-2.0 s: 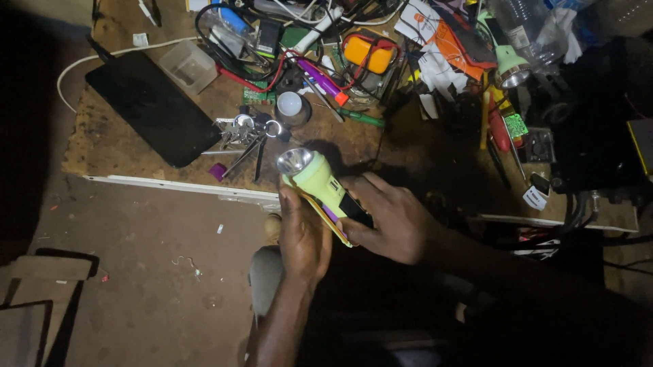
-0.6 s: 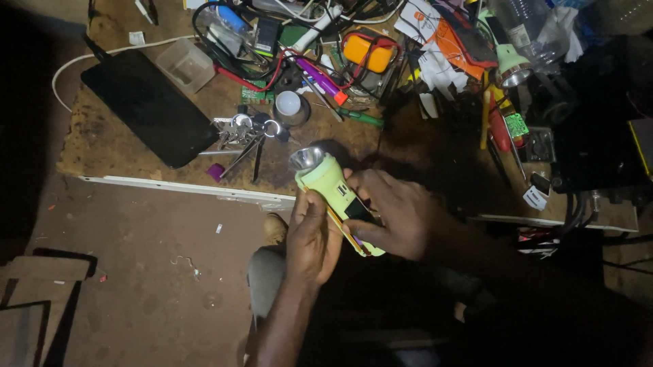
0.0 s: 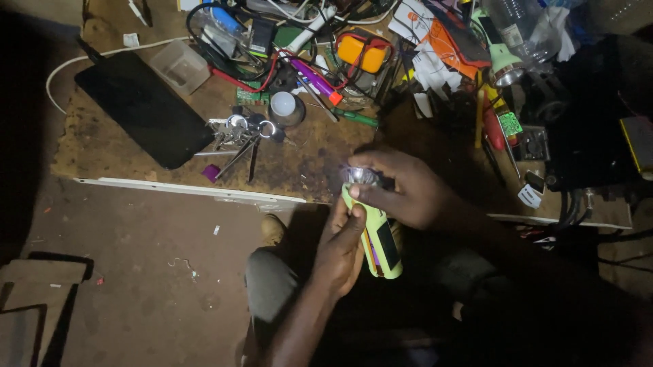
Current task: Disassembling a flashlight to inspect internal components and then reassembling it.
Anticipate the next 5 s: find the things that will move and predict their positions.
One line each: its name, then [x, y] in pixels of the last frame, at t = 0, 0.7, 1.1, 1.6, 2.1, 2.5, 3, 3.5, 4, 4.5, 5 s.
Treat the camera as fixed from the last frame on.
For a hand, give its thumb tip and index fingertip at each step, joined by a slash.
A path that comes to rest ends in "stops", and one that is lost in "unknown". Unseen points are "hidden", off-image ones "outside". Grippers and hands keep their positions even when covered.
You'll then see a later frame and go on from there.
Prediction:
lime green flashlight with solar panel: [373, 224] [377, 229] [365, 221] [323, 197] [315, 192] [315, 192] [315, 195] [312, 194] [316, 197] [317, 202] [322, 204]
left hand: [365, 208]/[362, 173] [365, 208]/[370, 178] [347, 202]/[352, 172] [298, 192]/[300, 159] [287, 189]/[281, 154] [269, 183]/[257, 142] [258, 184]/[252, 145] [261, 188]/[244, 148] [260, 187]/[256, 154] [267, 189]/[253, 157] [282, 187]/[283, 158]
right hand: [353, 194]/[349, 164] [362, 188]/[348, 174] [359, 192]/[347, 158] [335, 229]/[347, 189] [341, 211]/[330, 189] [343, 209]/[325, 187] [344, 215]/[330, 187] [343, 219]/[331, 189] [335, 233]/[342, 195] [334, 238]/[342, 206] [330, 233]/[340, 212]

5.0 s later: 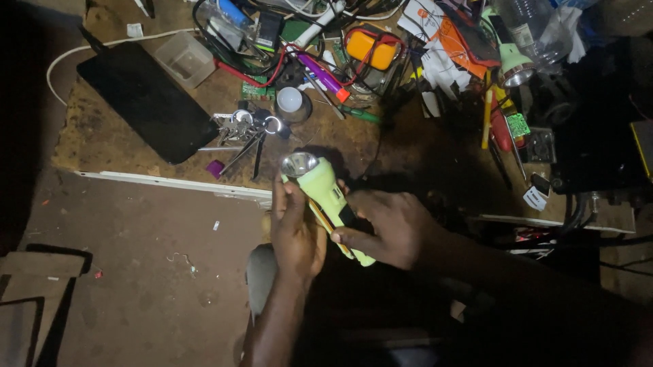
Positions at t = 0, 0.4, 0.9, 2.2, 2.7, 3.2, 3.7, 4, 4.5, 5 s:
lime green flashlight with solar panel: [329, 204] [374, 240] [380, 249] [380, 256] [377, 264] [336, 226] [338, 217] [336, 214] [333, 210] [335, 203]
left hand: [288, 185]/[289, 155] [337, 199]/[345, 178] [350, 204]/[365, 185] [352, 205]/[362, 187] [344, 205]/[366, 197] [286, 180]/[320, 171] [287, 190]/[310, 167] [285, 192]/[308, 167] [294, 194]/[297, 164] [287, 192]/[296, 160]
right hand: [337, 233]/[347, 212] [353, 188]/[356, 149] [364, 170]/[374, 200] [360, 173]/[370, 207] [353, 181]/[365, 208] [332, 225]/[349, 191] [331, 229]/[346, 199] [334, 225]/[338, 192] [333, 225]/[341, 192] [336, 225]/[348, 183]

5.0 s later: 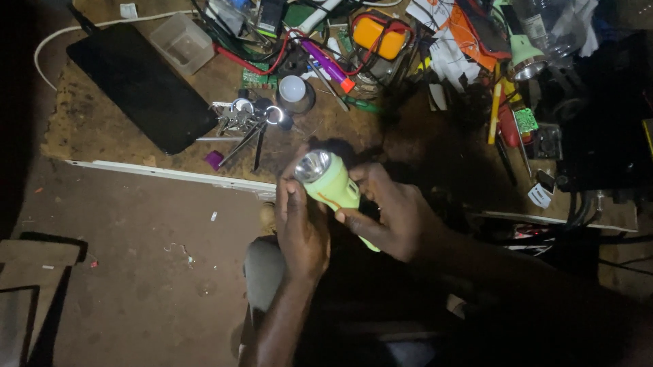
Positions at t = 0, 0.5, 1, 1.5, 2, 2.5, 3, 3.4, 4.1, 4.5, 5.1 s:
lime green flashlight with solar panel: [339, 197] [339, 203] [338, 200] [300, 188] [309, 189] [316, 199] [315, 200] [314, 199] [311, 199] [311, 203] [315, 204]
left hand: [289, 184]/[299, 151] [282, 183]/[310, 149] [331, 187]/[315, 153] [233, 165]/[255, 143] [238, 163]/[267, 149] [251, 160]/[288, 152] [254, 160]/[290, 153] [253, 160]/[288, 154] [252, 164]/[281, 155] [254, 163]/[285, 153] [255, 165]/[293, 151]
right hand: [339, 219]/[352, 176] [340, 223]/[342, 181] [338, 218]/[331, 174] [337, 232]/[333, 175] [340, 246]/[336, 185] [351, 251]/[344, 200] [352, 253]/[339, 215] [352, 251]/[339, 212] [343, 245]/[344, 211] [345, 251]/[342, 217] [347, 254]/[351, 213]

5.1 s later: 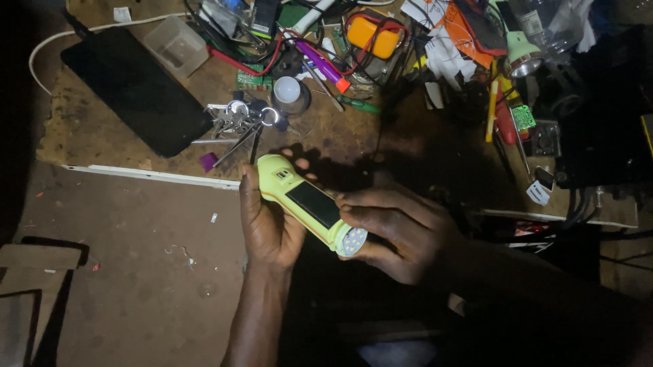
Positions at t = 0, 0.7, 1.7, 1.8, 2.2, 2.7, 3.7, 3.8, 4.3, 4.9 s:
lime green flashlight with solar panel: [308, 204] [308, 204] [298, 197] [296, 198] [289, 202] [326, 207] [298, 204] [295, 204] [297, 209] [305, 212]
small white plastic cap: [287, 90] [287, 90] [287, 90] [287, 90] [287, 90] [287, 90] [290, 113] [293, 131] [289, 137] [289, 137]
dark lens ring with clear cover: [292, 98] [292, 98] [292, 98] [292, 98] [292, 98] [292, 98] [292, 98] [292, 98] [310, 94] [319, 109]
left hand: [248, 166]/[287, 151] [252, 167]/[286, 151] [249, 168]/[254, 143] [250, 169]/[254, 145] [277, 169]/[264, 152] [357, 196]/[298, 145] [318, 174]/[280, 155] [314, 171]/[278, 157] [313, 175]/[281, 164] [320, 181]/[289, 158]
right hand: [339, 254]/[342, 212] [336, 252]/[336, 223] [339, 230]/[326, 194] [335, 238]/[321, 196] [329, 254]/[321, 205] [349, 164]/[357, 154] [345, 149]/[336, 142] [296, 146]/[296, 138] [380, 151]/[377, 141] [345, 110]/[332, 109]

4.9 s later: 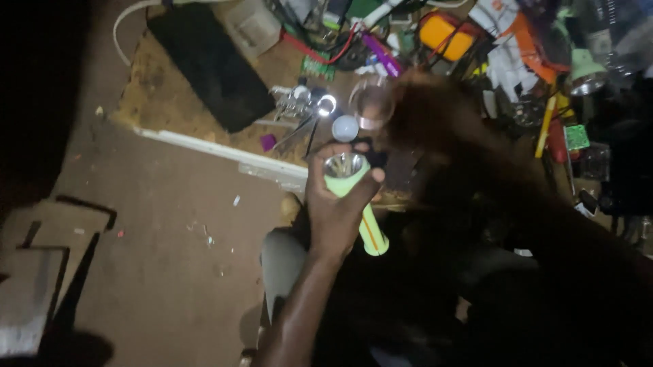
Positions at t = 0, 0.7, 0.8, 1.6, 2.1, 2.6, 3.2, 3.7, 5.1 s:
lime green flashlight with solar panel: [357, 200] [383, 219] [376, 214] [380, 213] [382, 214] [390, 216] [392, 225] [396, 233] [413, 225]
dark lens ring with clear cover: [371, 103] [430, 203] [432, 189] [432, 190] [431, 184] [440, 173] [440, 179] [431, 209] [435, 211]
left hand: [379, 170]/[345, 146] [409, 197]/[386, 169] [400, 194]/[379, 166] [399, 191]/[377, 166] [404, 192]/[383, 164] [424, 204]/[398, 163] [430, 227]/[397, 162] [434, 248]/[395, 164] [438, 239]/[413, 155]
right hand: [401, 105]/[385, 104] [442, 219]/[425, 198] [443, 212]/[427, 192] [422, 220]/[427, 163] [422, 218]/[419, 158] [431, 202]/[433, 142] [427, 214]/[421, 147] [427, 244]/[399, 194] [426, 242]/[415, 184]

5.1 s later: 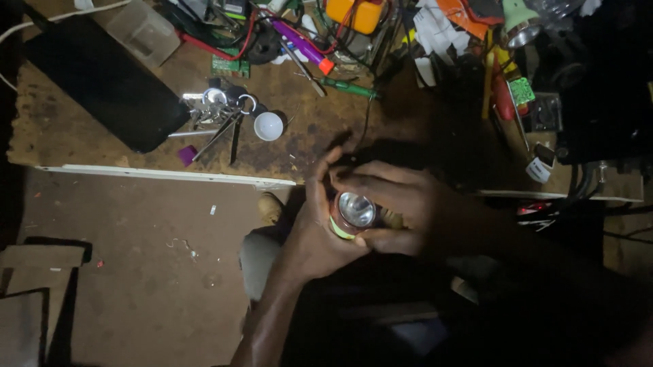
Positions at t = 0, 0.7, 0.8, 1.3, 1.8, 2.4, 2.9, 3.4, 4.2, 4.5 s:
lime green flashlight with solar panel: [345, 224] [347, 209] [347, 206] [348, 207] [350, 211] stops
dark lens ring with clear cover: [355, 209] [365, 192] [365, 188] [368, 197] [370, 200] [376, 203] [373, 193] [378, 201] [374, 206] [374, 200]
left hand: [374, 234]/[335, 150] [367, 218]/[348, 195] [365, 213]/[342, 193] [363, 214]/[343, 189] [367, 220]/[357, 188] [368, 225]/[359, 188] [363, 219]/[350, 191] [364, 226]/[354, 194] [363, 222]/[351, 188] [366, 222]/[351, 198]
right hand: [358, 241]/[338, 182] [363, 223]/[345, 165] [370, 218]/[344, 161] [380, 216]/[345, 180] [378, 222]/[345, 184] [382, 225]/[349, 188] [377, 218]/[351, 174] [383, 227]/[355, 202] [378, 229]/[349, 194] [370, 225]/[356, 184]

